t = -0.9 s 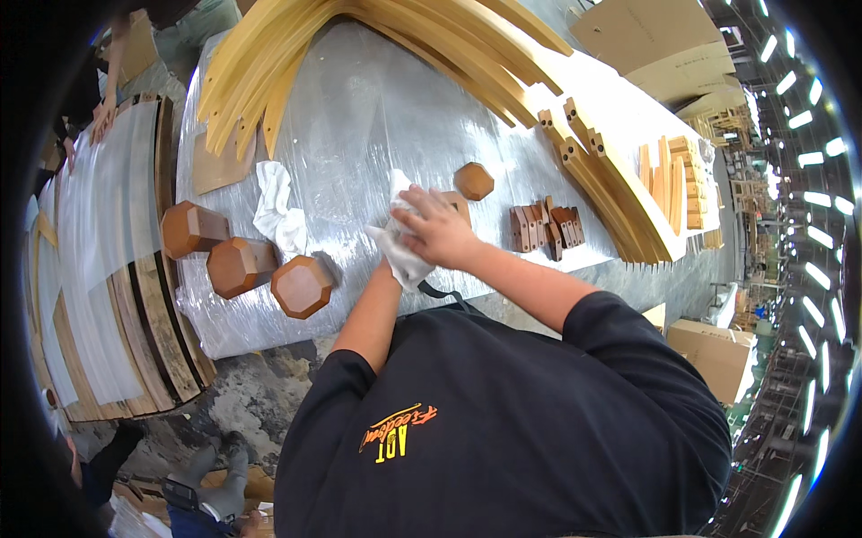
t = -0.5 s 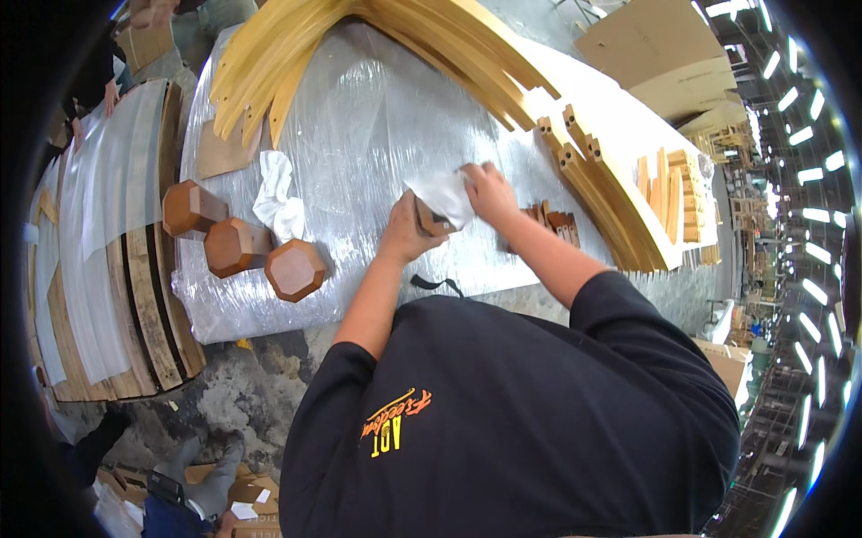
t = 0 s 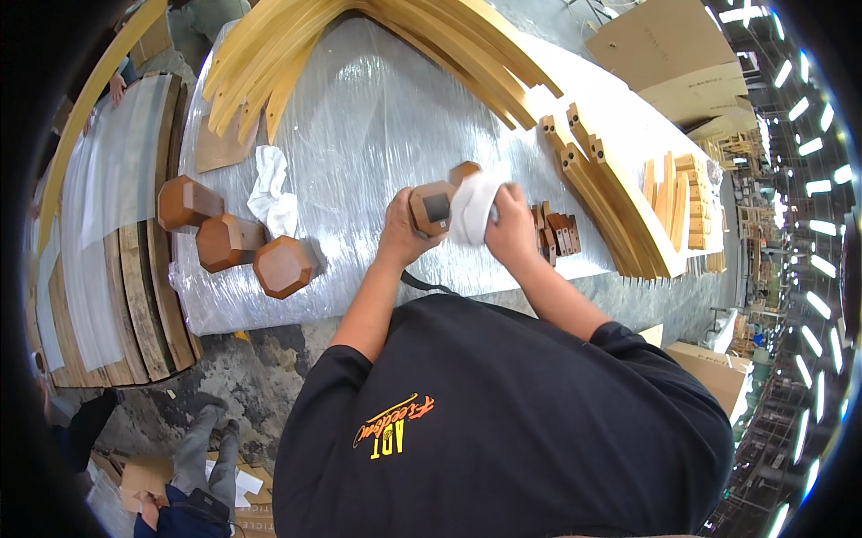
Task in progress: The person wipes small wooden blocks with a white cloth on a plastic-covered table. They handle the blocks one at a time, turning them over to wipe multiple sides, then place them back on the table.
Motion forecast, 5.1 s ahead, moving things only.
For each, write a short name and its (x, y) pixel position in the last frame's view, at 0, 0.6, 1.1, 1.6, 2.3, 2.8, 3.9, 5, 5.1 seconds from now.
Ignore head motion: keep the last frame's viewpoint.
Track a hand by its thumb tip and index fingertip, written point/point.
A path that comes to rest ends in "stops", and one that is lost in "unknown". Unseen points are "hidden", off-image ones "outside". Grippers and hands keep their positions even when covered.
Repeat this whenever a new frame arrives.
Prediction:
hollow octagonal wooden block: (430, 210) (409, 224) (419, 220) (421, 217) (422, 221) (424, 212) (428, 214) (428, 221) (430, 221)
white wiping cloth: (474, 207) (417, 201) (430, 205) (431, 200) (434, 193) (447, 192) (439, 192) (448, 208) (449, 207)
left hand: (444, 231)/(414, 185) (449, 236)/(429, 192) (454, 227)/(418, 183) (450, 222)/(416, 181) (423, 225)/(410, 193) (432, 196)/(412, 187) (436, 206)/(415, 184) (419, 196)/(418, 208) (417, 196)/(418, 214)
right hand: (470, 215)/(475, 194) (455, 219)/(433, 205) (451, 205)/(454, 201) (449, 208)/(458, 204) (480, 179)/(479, 180) (449, 232)/(442, 230) (466, 222)/(457, 216) (462, 248)/(448, 222) (461, 248)/(447, 223)

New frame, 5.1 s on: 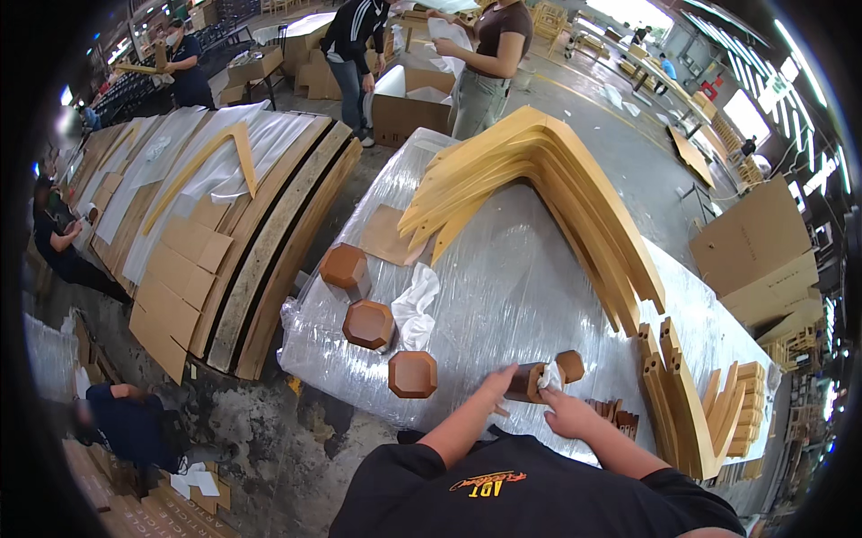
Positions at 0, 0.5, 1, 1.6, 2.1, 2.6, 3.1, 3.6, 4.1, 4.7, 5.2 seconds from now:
hollow octagonal wooden block: (527, 383) (535, 387) (527, 400) (539, 446) (536, 458) (529, 456) (542, 450) (527, 447) (523, 448) (520, 442) (469, 383)
white wiping cloth: (550, 378) hidden hidden (583, 434) (595, 448) (625, 430) (589, 444) (590, 447) (566, 409) (549, 415) (558, 386)
left hand: (527, 360)/(517, 373) (532, 360)/(538, 375) (535, 378)/(533, 394) (520, 489)/(534, 398) (509, 500)/(534, 415) (507, 493)/(536, 410) (523, 478)/(556, 409) (518, 474)/(535, 403) (513, 473)/(529, 400) (516, 465)/(523, 396) (462, 354)/(478, 358)
right hand: (545, 413)/(542, 390) (538, 407)/(543, 391) (519, 445)/(527, 440) (584, 443)/(583, 422) (595, 448)/(598, 439) (636, 431)/(635, 431) (575, 450)/(575, 434) (586, 445)/(580, 433) (553, 399)/(552, 389) (538, 399)/(539, 386) (546, 359)/(566, 339)

